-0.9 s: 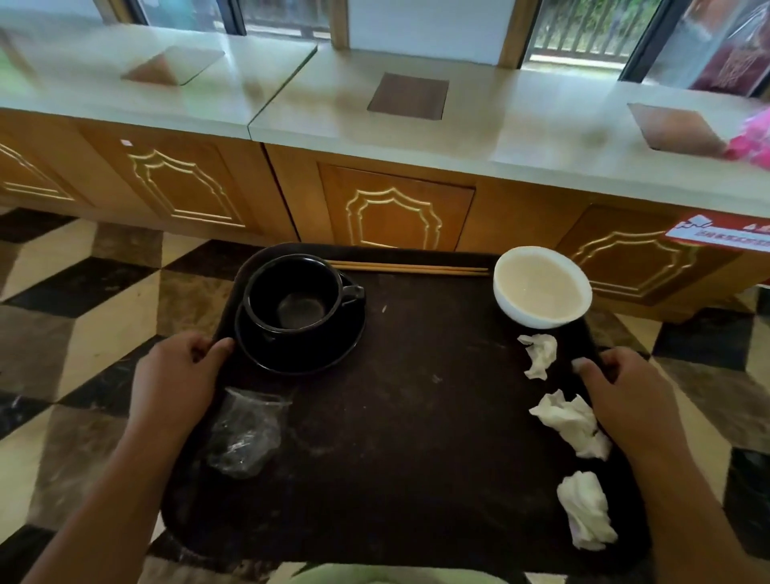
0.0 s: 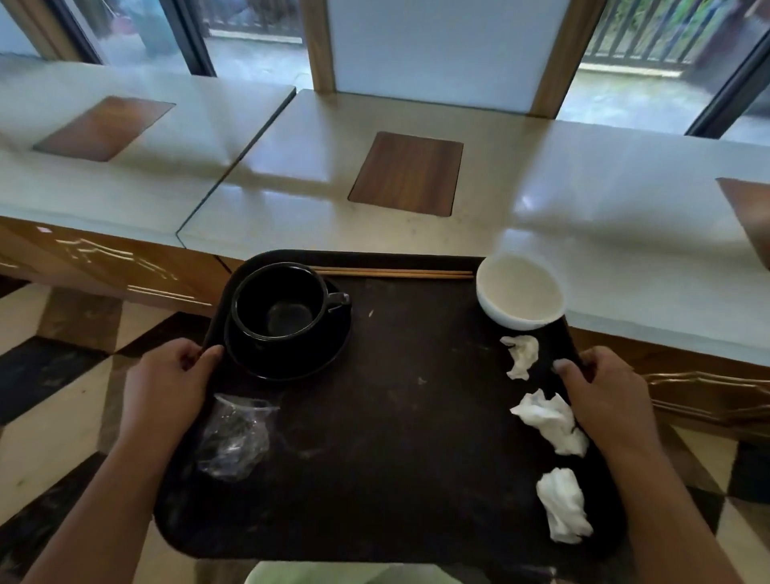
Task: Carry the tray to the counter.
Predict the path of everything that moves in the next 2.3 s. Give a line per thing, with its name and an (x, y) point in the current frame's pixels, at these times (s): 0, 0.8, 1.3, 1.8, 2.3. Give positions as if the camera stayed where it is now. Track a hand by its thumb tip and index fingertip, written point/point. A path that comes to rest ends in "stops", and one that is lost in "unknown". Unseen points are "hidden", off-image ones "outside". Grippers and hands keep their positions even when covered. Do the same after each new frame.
dark serving tray with dishes: (392, 401) (389, 205) (401, 195) (404, 200) (404, 201)
left hand: (221, 344)/(215, 364) (302, 177)/(296, 188) (326, 171)/(321, 182) (327, 178)/(321, 188) (328, 181)/(320, 189)
right hand: (557, 358)/(568, 365) (490, 204)/(494, 210) (488, 195)/(493, 202) (488, 202)/(493, 208) (488, 203)/(492, 209)

